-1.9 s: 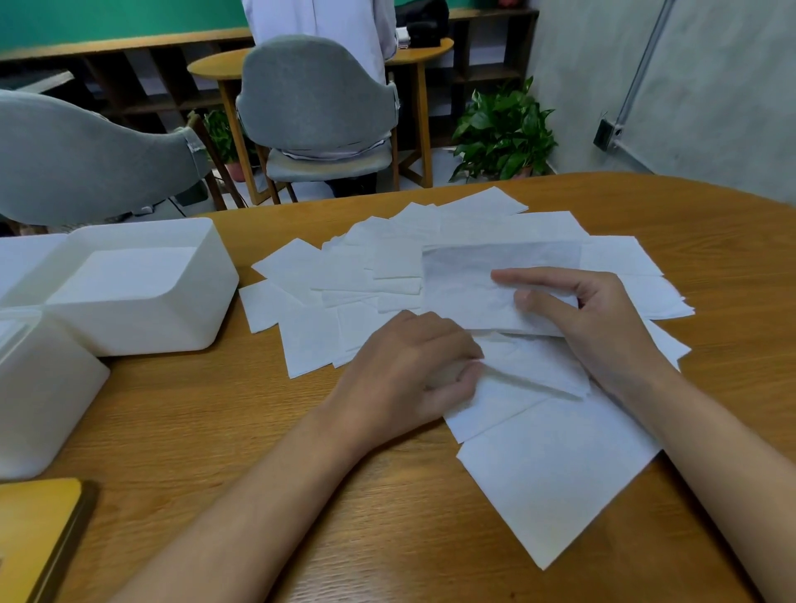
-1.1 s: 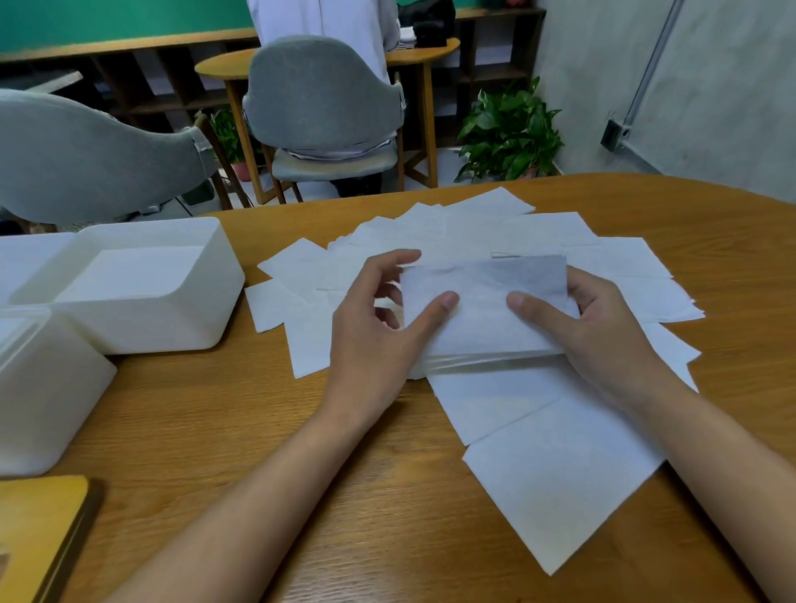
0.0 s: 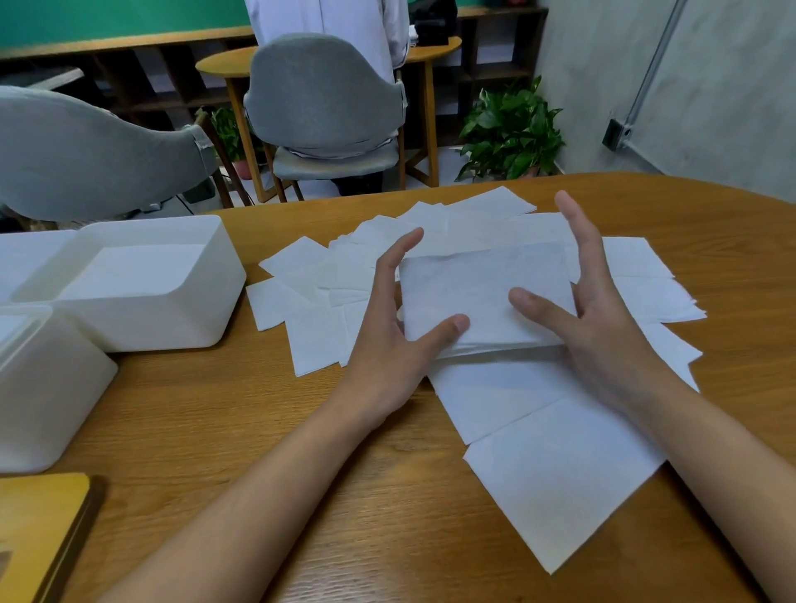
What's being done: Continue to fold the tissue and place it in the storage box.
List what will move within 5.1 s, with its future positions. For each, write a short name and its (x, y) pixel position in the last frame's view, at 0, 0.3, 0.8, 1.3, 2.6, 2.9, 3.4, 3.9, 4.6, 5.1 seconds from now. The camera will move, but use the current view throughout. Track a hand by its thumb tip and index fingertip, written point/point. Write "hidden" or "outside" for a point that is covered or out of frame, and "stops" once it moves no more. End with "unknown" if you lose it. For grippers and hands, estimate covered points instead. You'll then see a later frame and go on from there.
stack of white tissues: (488, 301) (499, 294) (502, 292) (492, 307) (503, 294) (502, 298) (503, 296) (484, 284) (488, 306) (493, 314)
white tissue: (563, 475) (563, 475) (563, 475) (563, 475) (563, 475) (565, 462) (554, 412) (506, 322) (496, 337) (497, 336)
left hand: (468, 317)/(423, 231) (489, 338)/(453, 257) (500, 405)/(508, 390) (434, 290)/(446, 281) (533, 422)/(518, 395) (537, 476)/(538, 437) (499, 384)/(501, 390) (453, 316)/(467, 324) (457, 301)/(438, 270) (465, 313)/(461, 302)
right hand: (510, 292)/(543, 201) (518, 305)/(504, 279) (522, 303)/(505, 263) (524, 290)/(509, 305) (525, 301)/(504, 284) (523, 303)/(502, 288) (527, 298)/(505, 289) (527, 290)/(511, 291) (530, 278)/(506, 296) (525, 279)/(523, 217)

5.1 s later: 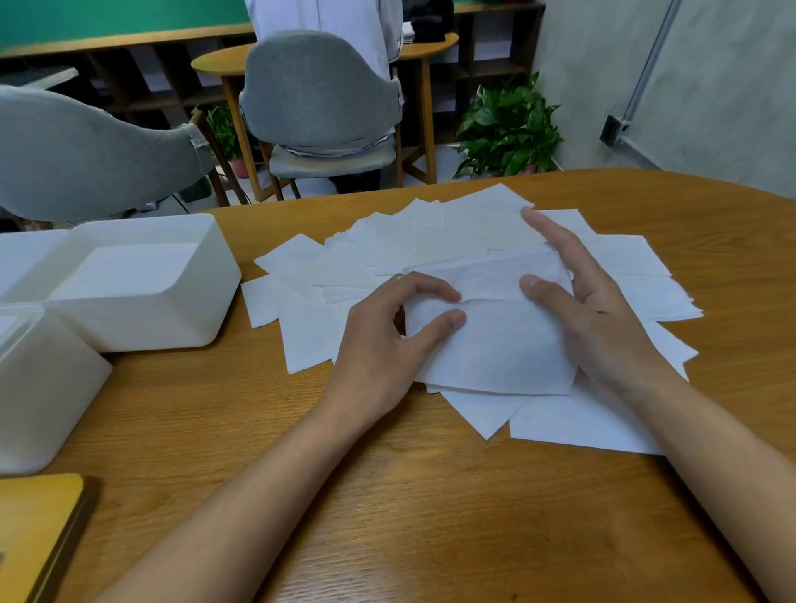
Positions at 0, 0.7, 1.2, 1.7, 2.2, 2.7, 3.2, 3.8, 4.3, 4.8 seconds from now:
stack of white tissues: (488, 311) (481, 312) (485, 312) (482, 310) (474, 313) (481, 314) (511, 280) (506, 283) (476, 317) (489, 301)
white tissue: (491, 333) (475, 327) hidden hidden hidden hidden hidden hidden hidden hidden
left hand: (459, 311)/(456, 299) (426, 282)/(426, 284) (451, 326)/(423, 248) (452, 305)/(436, 256) (436, 278)/(426, 262) (430, 287)/(430, 273) (486, 383)/(479, 363) (453, 316)/(449, 317) (450, 297)/(432, 266) (444, 290)/(414, 243)
right hand: (520, 275)/(517, 214) (513, 277)/(512, 218) (486, 331)/(514, 224) (482, 332)/(499, 246) (499, 329)/(485, 288) (503, 309)/(486, 278) (532, 284)/(520, 256) (535, 281)/(506, 277) (500, 306)/(485, 273) (507, 287)/(547, 193)

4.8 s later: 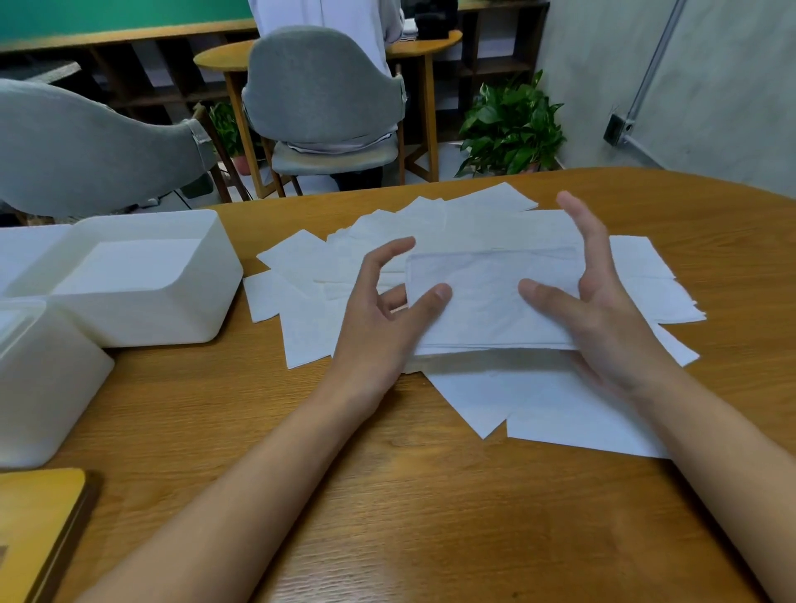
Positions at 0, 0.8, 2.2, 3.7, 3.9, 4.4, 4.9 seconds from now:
stack of white tissues: (493, 300) (501, 293) (487, 301) (506, 308) (490, 311) (481, 308) (482, 312)
white tissue: (581, 414) (581, 414) (581, 414) (513, 314) (488, 307) (478, 298) (479, 305)
left hand: (447, 288)/(417, 240) (495, 402)/(494, 386) (435, 289)/(407, 247) (415, 291)/(421, 300) (404, 276)/(410, 285) (422, 282)/(409, 266) (434, 283)/(433, 276)
right hand: (510, 285)/(552, 191) (522, 300)/(503, 280) (526, 299)/(506, 251) (599, 228)/(510, 256) (514, 285)/(500, 294) (512, 288)/(517, 219) (538, 251)/(535, 209)

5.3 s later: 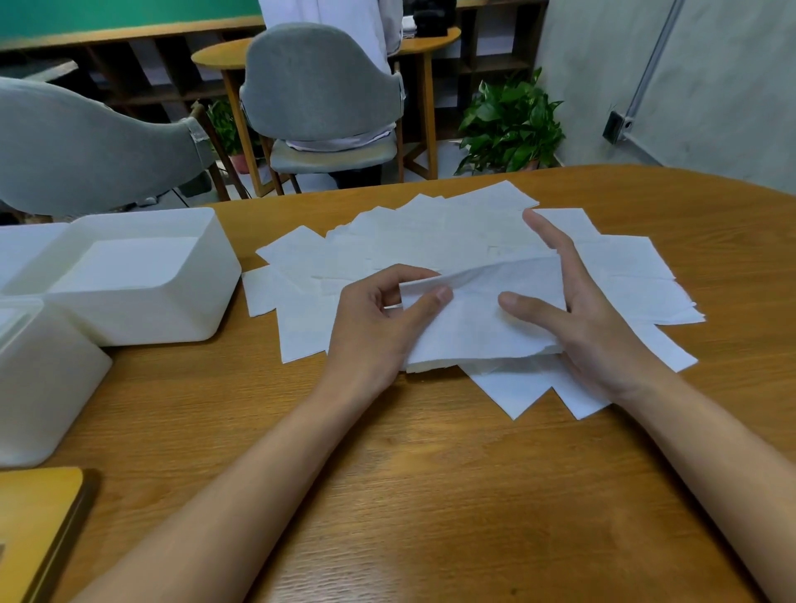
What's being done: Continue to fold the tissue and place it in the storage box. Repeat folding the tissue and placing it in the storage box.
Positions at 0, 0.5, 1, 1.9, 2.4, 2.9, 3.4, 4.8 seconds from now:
stack of white tissues: (483, 313) (482, 310) (473, 313) (300, 271) (80, 219) (115, 253) (136, 259) (119, 251)
left hand: (443, 290)/(440, 282) (451, 302)/(421, 232) (435, 285)/(412, 236) (263, 270)/(266, 231) (29, 203)/(41, 183) (78, 251)/(95, 227) (96, 265)/(119, 237) (396, 298)/(387, 269)
right hand: (499, 298)/(520, 209) (500, 318)/(520, 210) (487, 311)/(543, 201) (348, 280)/(346, 223) (129, 223)/(156, 178) (133, 265)/(165, 224) (151, 266)/(183, 228) (418, 313)/(423, 275)

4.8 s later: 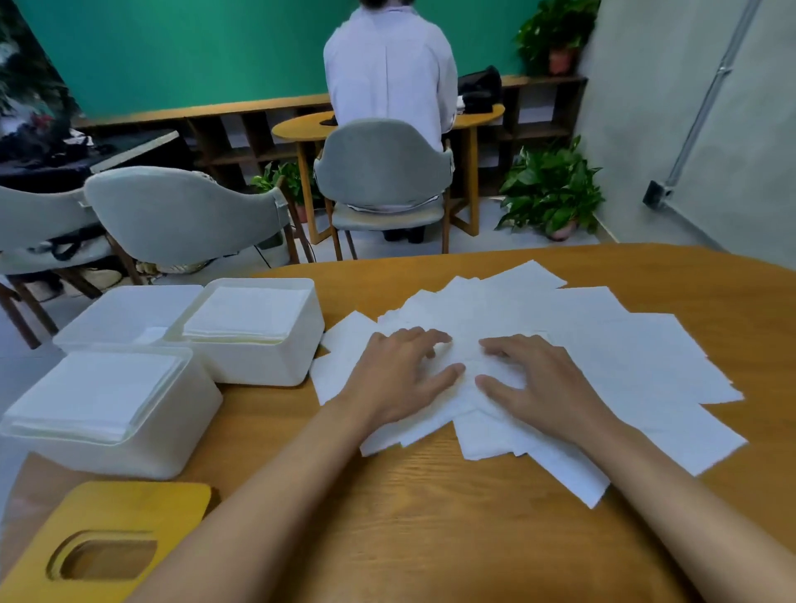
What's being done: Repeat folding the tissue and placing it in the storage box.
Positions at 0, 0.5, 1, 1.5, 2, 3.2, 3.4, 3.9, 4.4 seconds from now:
stack of white tissues: (463, 354) (466, 364) (474, 361) (511, 337) (510, 327) (475, 381) (476, 387) (478, 384) (516, 343)
left hand: (457, 364)/(448, 337) (448, 376)/(453, 362) (440, 351)/(438, 340) (445, 379)/(446, 340) (442, 361)/(449, 355) (447, 348)/(446, 345) (447, 348)/(448, 347) (445, 351)/(445, 339) (505, 440)/(503, 398)
right hand: (476, 378)/(479, 344) (484, 393)/(477, 351) (505, 353)/(500, 335) (527, 344)/(512, 325) (513, 340)/(507, 315) (491, 364)/(487, 365) (491, 363)/(481, 359) (489, 364)/(506, 309) (533, 347)/(512, 329)

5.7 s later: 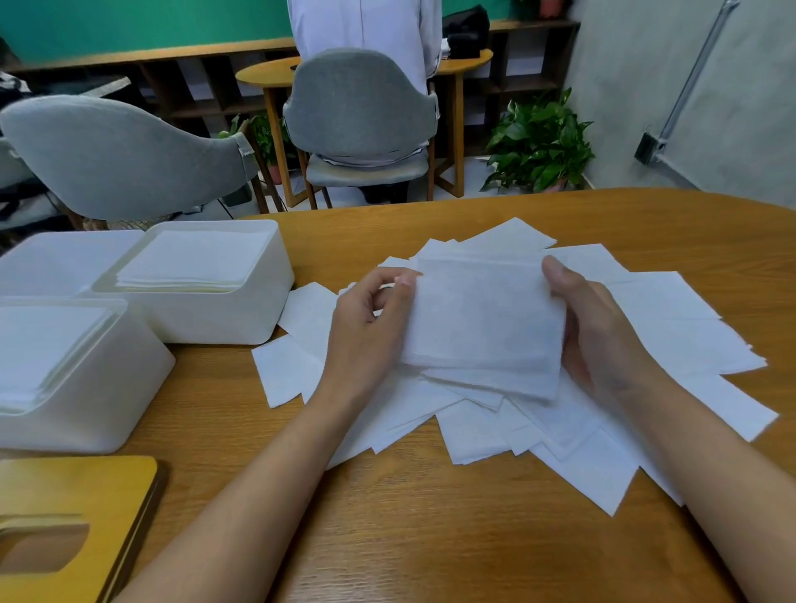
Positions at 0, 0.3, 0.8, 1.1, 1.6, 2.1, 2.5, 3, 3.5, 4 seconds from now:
stack of white tissues: (485, 305) (496, 296) (483, 309) (468, 314) (473, 312) (473, 316) (467, 313) (508, 298) (502, 280) (481, 303)
left hand: (405, 276)/(422, 283) (450, 323)/(448, 297) (425, 299)/(417, 272) (430, 299)/(419, 272) (445, 304)/(428, 260) (459, 308)/(426, 250) (429, 293)/(411, 256) (501, 403)/(524, 367) (457, 312)/(466, 311) (429, 290)/(433, 291)
right hand: (535, 258)/(493, 284) (560, 245)/(488, 289) (552, 257)/(493, 274) (497, 298)/(481, 294) (498, 302)/(518, 223) (474, 328)/(505, 232) (485, 329)/(475, 271) (524, 299)/(502, 278) (549, 258)/(499, 273) (509, 308)/(501, 301)

